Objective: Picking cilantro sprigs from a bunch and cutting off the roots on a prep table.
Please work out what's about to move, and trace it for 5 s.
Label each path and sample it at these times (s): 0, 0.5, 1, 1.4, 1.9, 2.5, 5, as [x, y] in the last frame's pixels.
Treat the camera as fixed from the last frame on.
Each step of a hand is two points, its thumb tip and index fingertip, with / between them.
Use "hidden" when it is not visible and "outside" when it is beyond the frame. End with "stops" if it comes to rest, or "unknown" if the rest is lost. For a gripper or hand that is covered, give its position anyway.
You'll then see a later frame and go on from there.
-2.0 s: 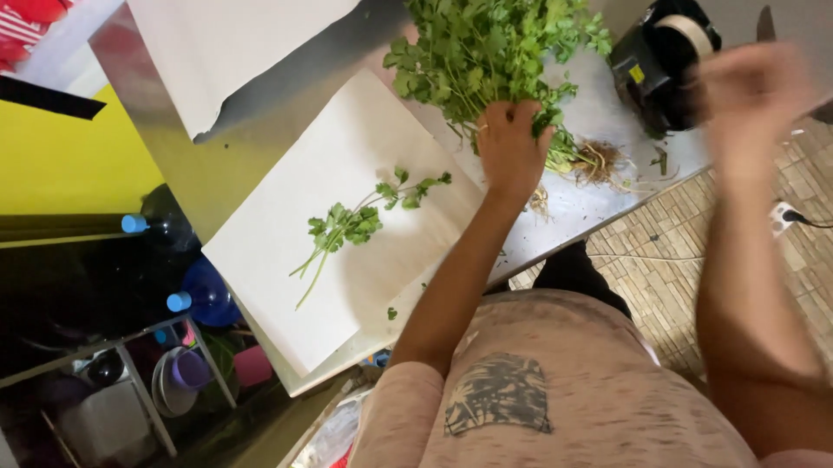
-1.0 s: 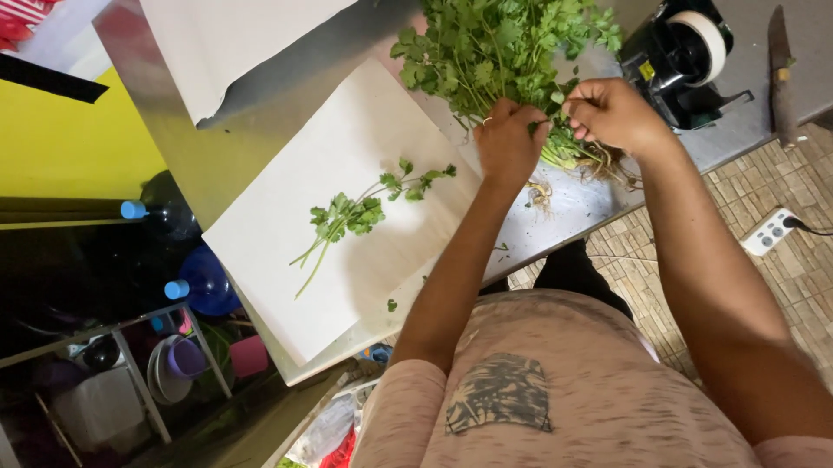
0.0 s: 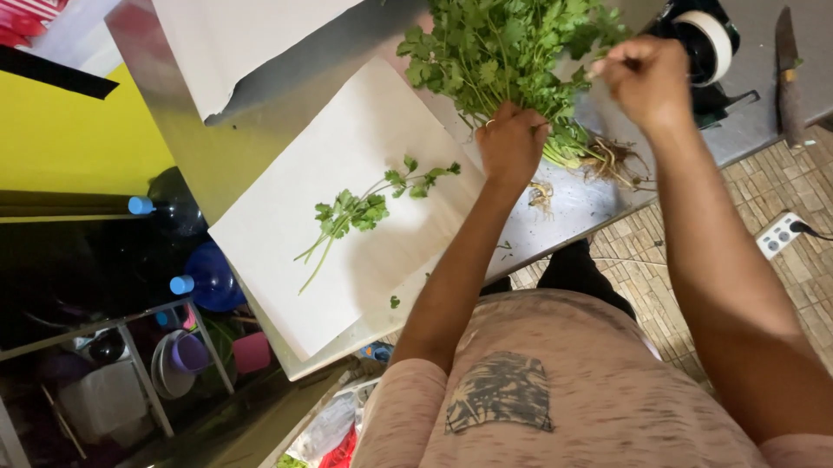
cilantro plant with root: hidden [524, 100] [523, 81] [564, 64] [623, 100] [642, 122] [752, 55]
left hand: [547, 127]/[547, 130] [485, 156]/[478, 172] [529, 146]/[524, 156] [554, 144]/[554, 131] [561, 190]/[555, 158] [559, 140]/[544, 96] [606, 189]/[593, 162]
right hand: [595, 67]/[596, 74] [644, 137]/[629, 129] [616, 142]/[609, 133] [600, 105]/[543, 136] [720, 46]/[615, 68] [709, 71]/[589, 64] unknown

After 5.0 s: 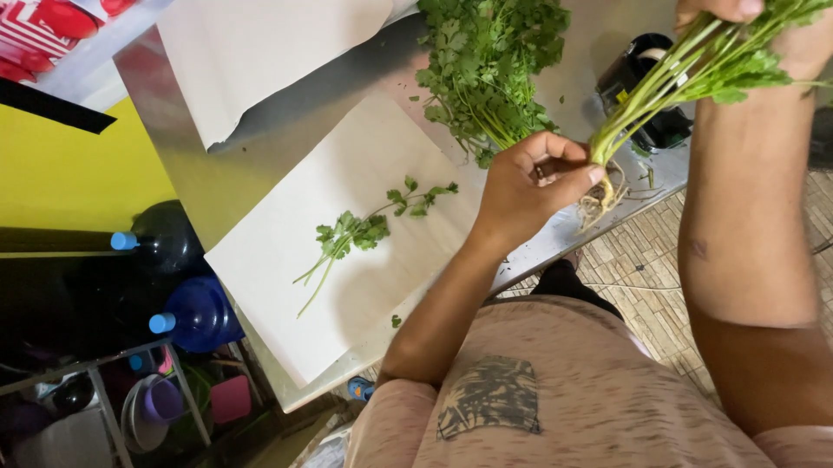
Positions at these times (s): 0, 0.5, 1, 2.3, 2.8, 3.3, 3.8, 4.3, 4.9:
cilantro plant with root: [709, 58] [700, 57] [704, 83] [609, 95] [706, 77] [694, 83] [677, 86] [688, 62] [672, 43]
left hand: [599, 180]/[585, 160] [573, 163]/[574, 152] [600, 162]/[637, 157] [523, 196]/[526, 189] [551, 270]/[563, 238] [597, 218]/[587, 209] [595, 160]/[594, 173] [549, 252]/[579, 270] [578, 133]/[581, 121]

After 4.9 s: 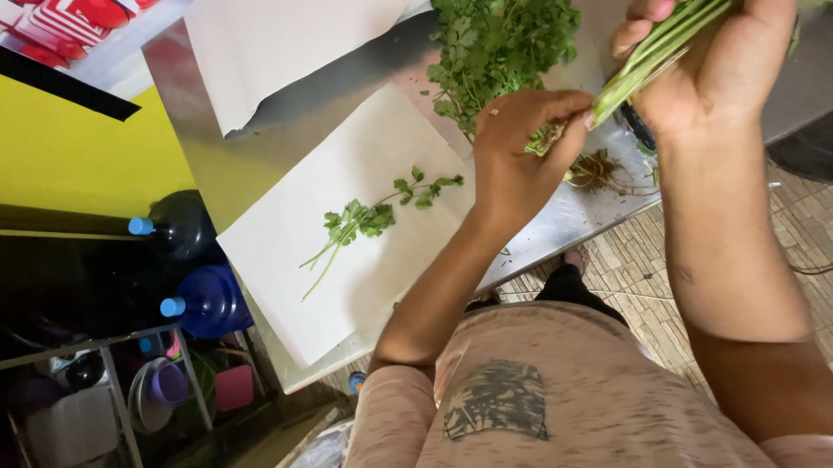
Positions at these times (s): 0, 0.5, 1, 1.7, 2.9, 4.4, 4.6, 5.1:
cilantro plant with root: [683, 29] [691, 37] [680, 46] [636, 96] [398, 157] [386, 190] stops
left hand: [587, 116]/[590, 104] [608, 126]/[604, 124] [592, 182]/[604, 177] [644, 259]/[624, 245] [330, 245]/[337, 231] [290, 246]/[296, 240] [276, 251]/[282, 241] [310, 269]/[309, 267]
right hand: outside outside/[707, 3] outside/[687, 22] [648, 80]/[634, 85] [370, 157]/[354, 146] [335, 258]/[337, 253] stops

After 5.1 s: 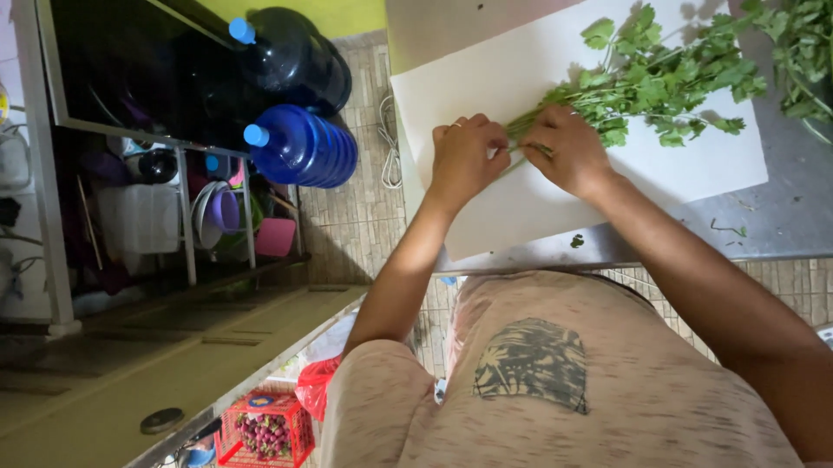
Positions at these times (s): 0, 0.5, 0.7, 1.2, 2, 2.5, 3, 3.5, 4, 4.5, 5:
kitchen knife: hidden hidden hidden hidden hidden hidden hidden [590, 213] [566, 205] [565, 193] [559, 187]
left hand: [506, 152]/[504, 149] [492, 129]/[497, 130] [475, 121]/[484, 117] [561, 162]/[561, 155] [605, 205]/[597, 208] [524, 159]/[519, 147] [515, 156]/[506, 149] [521, 160]/[528, 155] [516, 154]/[516, 153] [542, 170]/[545, 163] [513, 171]/[517, 161]
right hand: [523, 149]/[524, 144] [523, 139]/[526, 138] [529, 148]/[529, 144] [566, 153]/[559, 146] unknown

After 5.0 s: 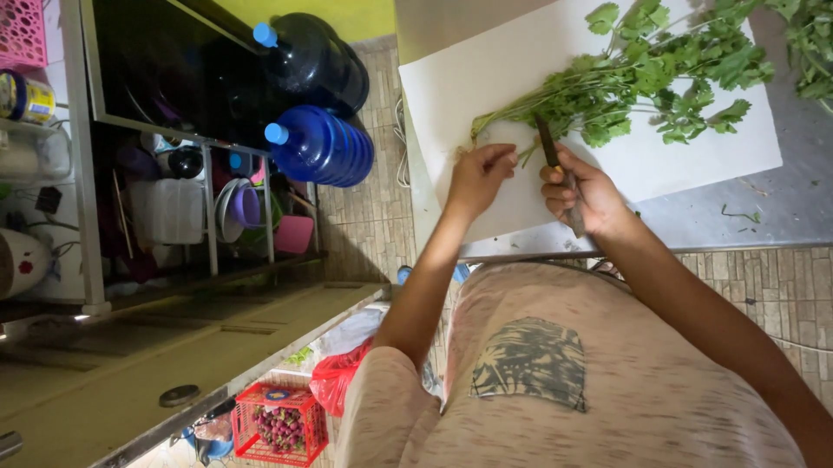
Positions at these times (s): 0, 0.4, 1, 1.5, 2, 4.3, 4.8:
thin loose cilantro sprigs: [604, 124] [604, 123] [603, 124] [602, 124] [601, 126] [597, 116] [602, 142]
kitchen knife: [557, 172] [560, 170] [551, 176] [539, 190] [534, 182] hidden hidden
left hand: [510, 155]/[515, 146] [519, 162]/[524, 154] [517, 164]/[515, 153] [514, 165]/[513, 160] [515, 167]/[513, 162] [549, 144]/[532, 124] [538, 150]/[541, 150]
right hand: [562, 156]/[551, 147] [563, 156]/[550, 147] [552, 165]/[536, 151] [534, 179]/[519, 161] [530, 169]/[521, 163] outside [582, 87]/[560, 63]

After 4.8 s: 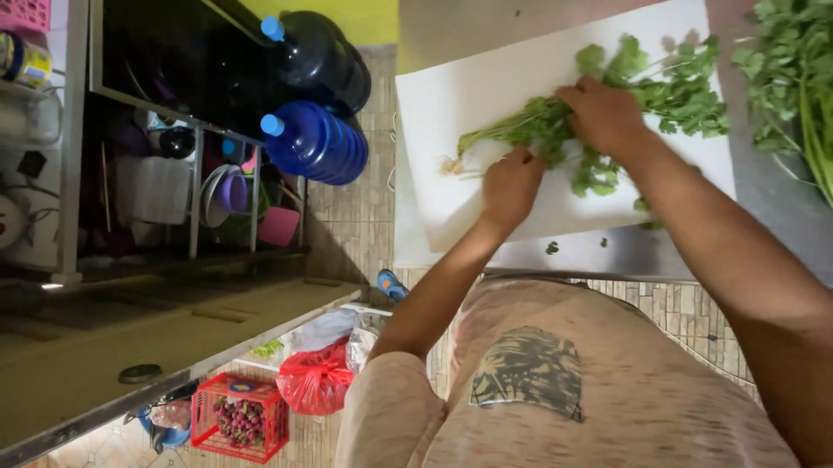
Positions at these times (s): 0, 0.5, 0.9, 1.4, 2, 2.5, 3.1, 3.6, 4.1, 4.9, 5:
thin loose cilantro sprigs: [588, 172] [572, 166] [580, 156] stops
left hand: [527, 172]/[529, 172] [524, 173]/[513, 119] [603, 185]/[581, 194] [701, 216]/[704, 199] [744, 261]/[745, 257] outside outside outside outside outside outside
right hand: [574, 117]/[556, 92] [567, 148]/[554, 109] [600, 177]/[602, 183] outside outside outside outside outside outside outside outside

